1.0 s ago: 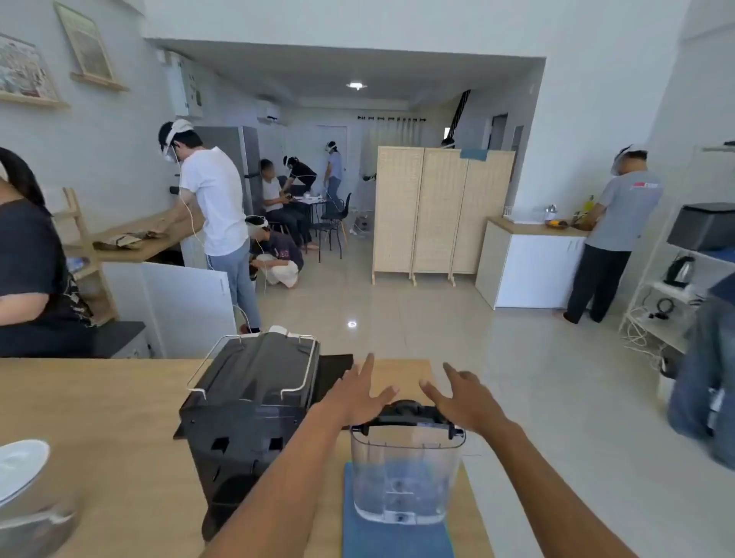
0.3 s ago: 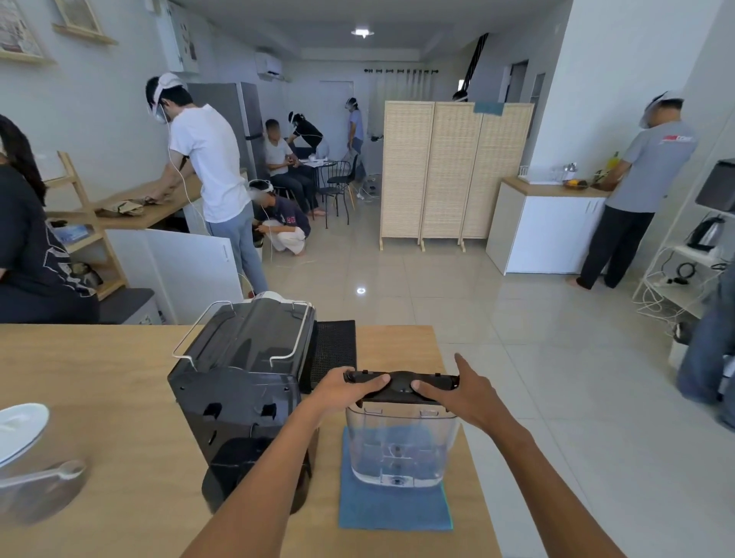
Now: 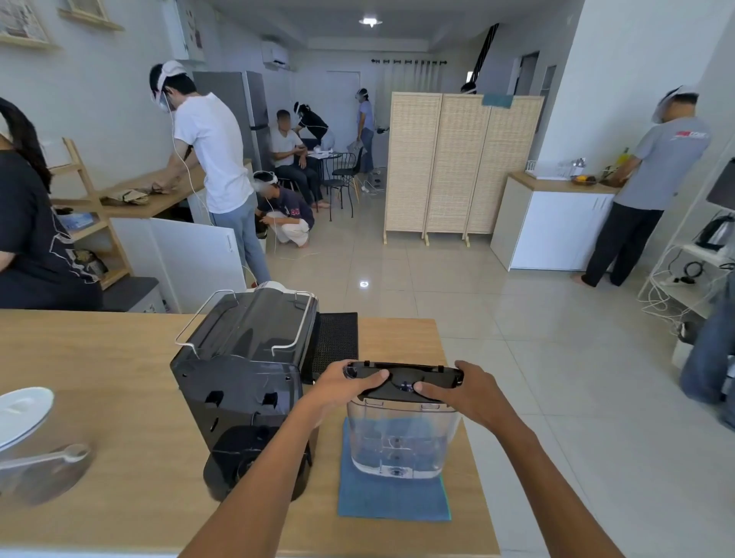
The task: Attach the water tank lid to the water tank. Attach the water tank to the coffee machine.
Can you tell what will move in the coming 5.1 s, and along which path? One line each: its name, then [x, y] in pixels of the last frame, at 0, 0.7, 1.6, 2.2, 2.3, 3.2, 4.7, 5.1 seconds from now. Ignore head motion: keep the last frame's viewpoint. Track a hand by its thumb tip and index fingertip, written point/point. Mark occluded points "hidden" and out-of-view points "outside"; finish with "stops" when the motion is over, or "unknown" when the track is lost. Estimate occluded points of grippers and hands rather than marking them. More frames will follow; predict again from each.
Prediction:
clear plastic water tank: [401, 435] [401, 435] [401, 435] [401, 435] [401, 435] [403, 438] [243, 450] [195, 443]
black water tank lid: [402, 381] [403, 380] [406, 377] [409, 378] [409, 377] [407, 386] [255, 380] [209, 376]
left hand: [390, 369]/[377, 370] [387, 366]/[369, 371] [385, 368]/[366, 332] [403, 375]/[372, 330] [400, 369]/[374, 330] [389, 428]/[375, 356] [223, 434]/[203, 355] [174, 425]/[160, 349]
right hand: [414, 383]/[442, 377] [417, 382]/[438, 363] [421, 384]/[456, 328] [437, 371]/[457, 332] [437, 372]/[455, 333] [422, 430]/[442, 367] [274, 440]/[308, 353] [220, 434]/[266, 351]

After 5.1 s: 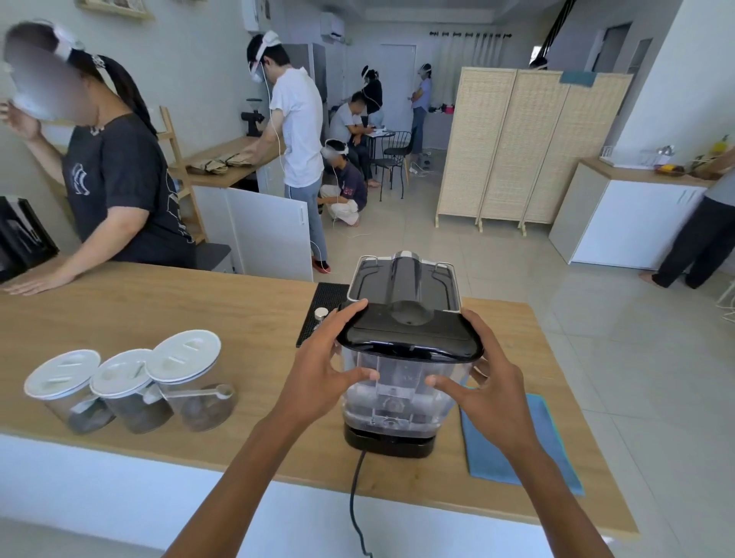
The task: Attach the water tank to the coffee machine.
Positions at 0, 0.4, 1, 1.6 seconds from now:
right hand: [427, 383]/[462, 312] [421, 375]/[458, 309] [417, 376]/[451, 321] [418, 378]/[455, 327]

